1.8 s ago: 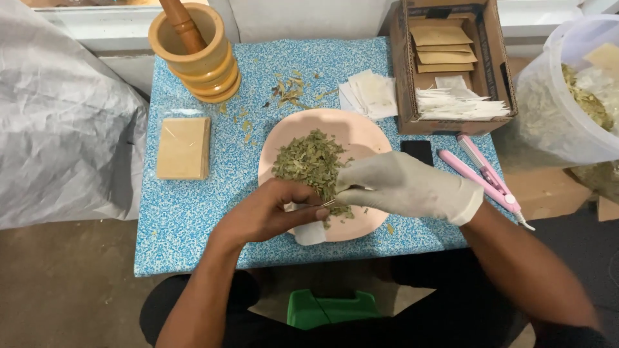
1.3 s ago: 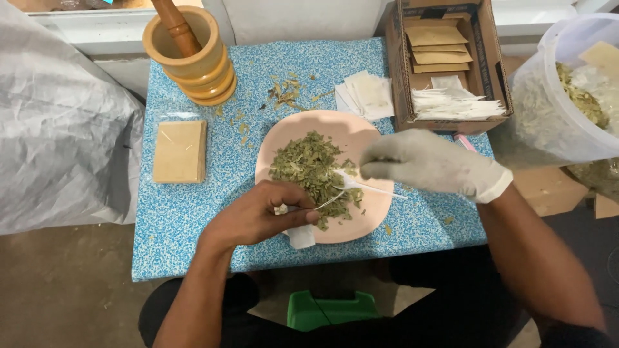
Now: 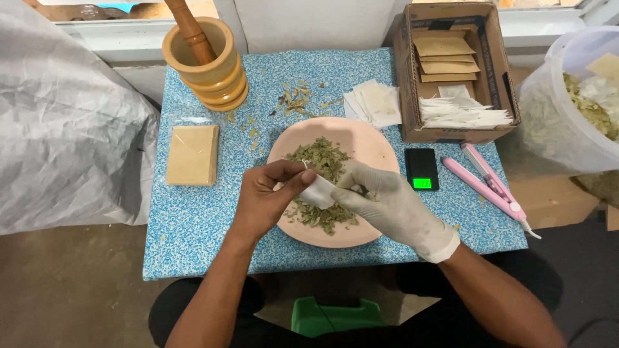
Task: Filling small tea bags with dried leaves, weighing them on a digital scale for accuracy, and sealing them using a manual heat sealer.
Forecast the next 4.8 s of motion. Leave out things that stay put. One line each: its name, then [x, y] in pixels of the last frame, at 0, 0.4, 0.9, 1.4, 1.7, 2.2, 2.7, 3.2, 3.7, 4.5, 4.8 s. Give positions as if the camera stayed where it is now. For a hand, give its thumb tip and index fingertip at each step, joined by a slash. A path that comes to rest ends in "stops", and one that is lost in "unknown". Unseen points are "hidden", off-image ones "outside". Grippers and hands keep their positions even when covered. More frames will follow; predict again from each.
white drawstring tea bag: [318, 191] [325, 190] [331, 195] [332, 187] [333, 186] [334, 189] [336, 186] [338, 219] [338, 175] [360, 190] [369, 207]
left hand: [313, 176]/[313, 172] [291, 149]/[311, 158] [327, 189]/[324, 180] [322, 188]/[317, 144] [324, 187]/[306, 132] [310, 169]/[317, 140] [330, 181]/[332, 175] [340, 196]/[362, 196] [324, 172]/[326, 170] [350, 188]/[351, 186] [360, 209]/[362, 209]
right hand: [333, 195]/[342, 202] [338, 198]/[343, 199] [343, 197]/[342, 198] [350, 187]/[353, 192] [382, 165]/[343, 138] [352, 171]/[336, 164] [352, 174]/[344, 170] [347, 192]/[333, 201] [422, 151]/[411, 139] [444, 175]/[429, 145] [369, 213]/[356, 196]

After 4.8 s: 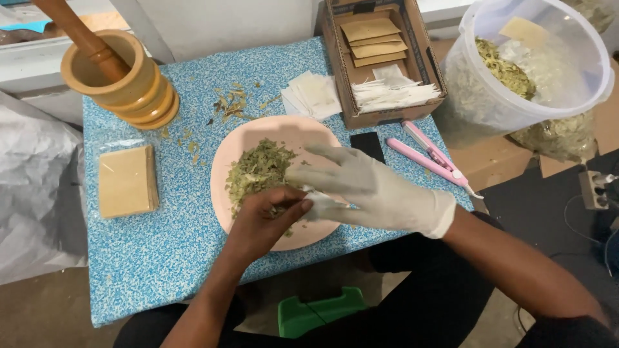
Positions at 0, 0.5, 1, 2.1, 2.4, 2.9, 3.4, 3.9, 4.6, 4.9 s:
white drawstring tea bag: [317, 202] [306, 192] [409, 37] hidden hidden hidden hidden hidden hidden hidden
white drawstring tea bag: hidden hidden hidden hidden hidden [318, 91] [315, 90] [317, 77] [273, 173] [255, 164]
left hand: [308, 206]/[311, 205] [296, 191]/[298, 186] [275, 182]/[282, 166] [228, 166]/[235, 153] [219, 175]/[226, 161] [219, 177]/[223, 163] [223, 178]/[229, 165] [225, 177]/[229, 162] [263, 179]/[259, 157] [256, 169]/[267, 150]
right hand: [308, 212]/[293, 196] [309, 186]/[302, 170] [428, 17]/[437, 24] [363, 64]/[374, 80] [332, 118]/[327, 108] [336, 98]/[337, 96] [322, 88]/[335, 92] [319, 65]/[326, 64] [273, 149]/[268, 144] [300, 153]/[282, 121]

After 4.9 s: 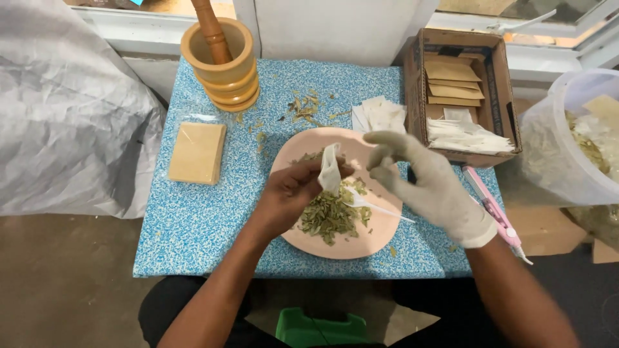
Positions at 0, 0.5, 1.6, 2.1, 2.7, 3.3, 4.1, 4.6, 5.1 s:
white drawstring tea bag: [330, 168] [350, 199] [335, 176] [352, 171] [353, 174] [342, 181] [298, 165] [307, 169] [328, 187]
white plastic spoon: [374, 207] [374, 207] [374, 207] [374, 207] [374, 207] [374, 207] [374, 207] [372, 198] [400, 176]
left hand: [331, 173]/[343, 158] [346, 199]/[365, 198] [335, 184]/[340, 163] [343, 191]/[338, 182] [329, 172]/[336, 162] [352, 213]/[346, 156] [309, 175]/[299, 143] [317, 184]/[311, 151] [334, 203]/[335, 166]
right hand: [377, 169]/[368, 136] [367, 189]/[353, 174] [372, 180]/[350, 174] [377, 169]/[357, 160] [375, 169]/[363, 172] [363, 184]/[353, 185] [381, 185]/[383, 184] [382, 192]/[391, 200] [415, 178]/[407, 170]

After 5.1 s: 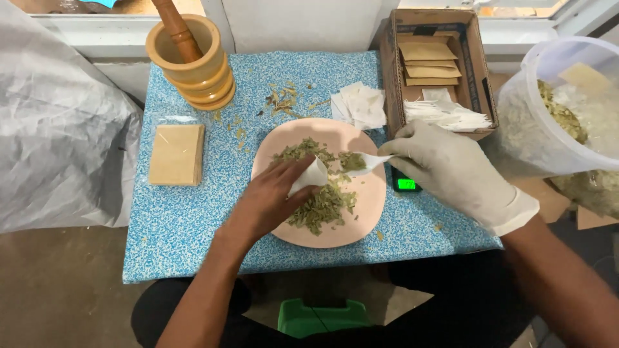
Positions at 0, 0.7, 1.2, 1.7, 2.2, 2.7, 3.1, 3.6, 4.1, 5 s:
white drawstring tea bag: [309, 177] [322, 182] [308, 173] [266, 150] [287, 169] [313, 184] [322, 190] [260, 156] [270, 162] [273, 164]
white plastic spoon: [377, 160] [342, 170] [332, 153] [359, 220] [347, 197] [370, 166] [366, 169] [351, 200] [347, 200] [347, 204]
left hand: [315, 193]/[314, 156] [324, 199]/[325, 160] [315, 189]/[304, 161] [290, 160]/[272, 129] [299, 184]/[290, 151] [320, 201]/[314, 172] [328, 207]/[323, 175] [272, 174]/[259, 141] [280, 180]/[267, 146] [278, 182]/[269, 145]
right hand: [392, 161]/[385, 154] [361, 153]/[369, 164] [374, 153]/[366, 151] [368, 215]/[366, 215] [354, 196]/[353, 195] [383, 167]/[381, 164] [382, 166]/[377, 162] [362, 202]/[365, 202] [356, 198]/[363, 190] [345, 194]/[355, 188]

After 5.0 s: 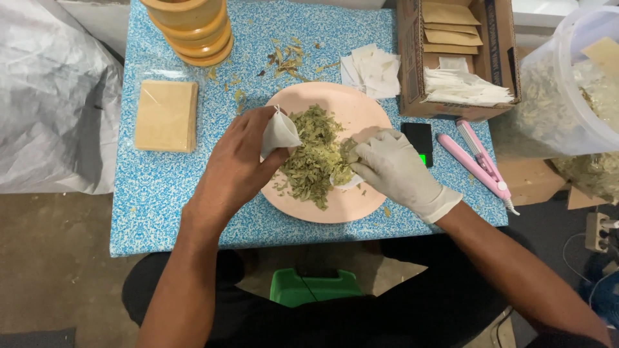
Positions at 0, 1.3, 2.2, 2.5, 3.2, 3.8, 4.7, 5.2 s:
white drawstring tea bag: [280, 133] [281, 136] [275, 141] [280, 137] [306, 156] [329, 168] [330, 167] [306, 145]
white plastic spoon: [356, 180] [366, 179] [366, 179] [368, 179] [387, 155] [383, 145] [375, 145] [397, 154]
left hand: [285, 154]/[275, 111] [286, 158]/[278, 115] [282, 162]/[273, 122] [287, 160]/[277, 118] [309, 177]/[308, 137] [333, 187]/[327, 162] [335, 185]/[328, 160] [318, 162]/[302, 121]
right hand: [350, 169]/[362, 163] [352, 142]/[355, 144] [366, 123]/[370, 121] [375, 186]/[386, 175] [401, 150]/[399, 153] [418, 134]/[390, 133] [423, 113]/[423, 148] [408, 146]/[408, 148]

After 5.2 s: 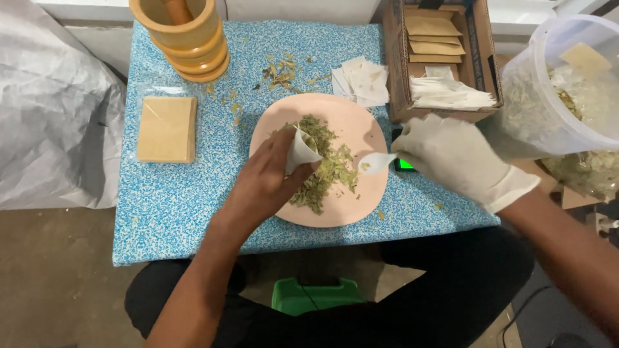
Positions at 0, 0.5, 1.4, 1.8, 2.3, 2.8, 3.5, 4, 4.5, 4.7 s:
white drawstring tea bag: [302, 151] [303, 152] [321, 170] [323, 171] [325, 168] [322, 163] [322, 159] [329, 150] [325, 158] [320, 151]
white plastic spoon: [390, 158] [353, 157] [390, 125] [380, 136] [365, 147] [374, 140] [355, 172] stops
left hand: [313, 166]/[297, 128] [314, 169]/[299, 133] [327, 187]/[321, 151] [329, 187]/[322, 159] [331, 185]/[322, 157] [325, 181]/[315, 147] [330, 172]/[313, 137] [319, 173]/[317, 137] [306, 159]/[315, 147] [299, 148]/[309, 139]
right hand: [399, 150]/[400, 152] [358, 152]/[361, 154] [401, 124]/[401, 121] [391, 134]/[386, 126] [374, 141]/[385, 142] [387, 141]/[379, 133] [350, 171]/[347, 156] [351, 147]/[349, 136] [341, 146]/[337, 135] [338, 146]/[335, 123]

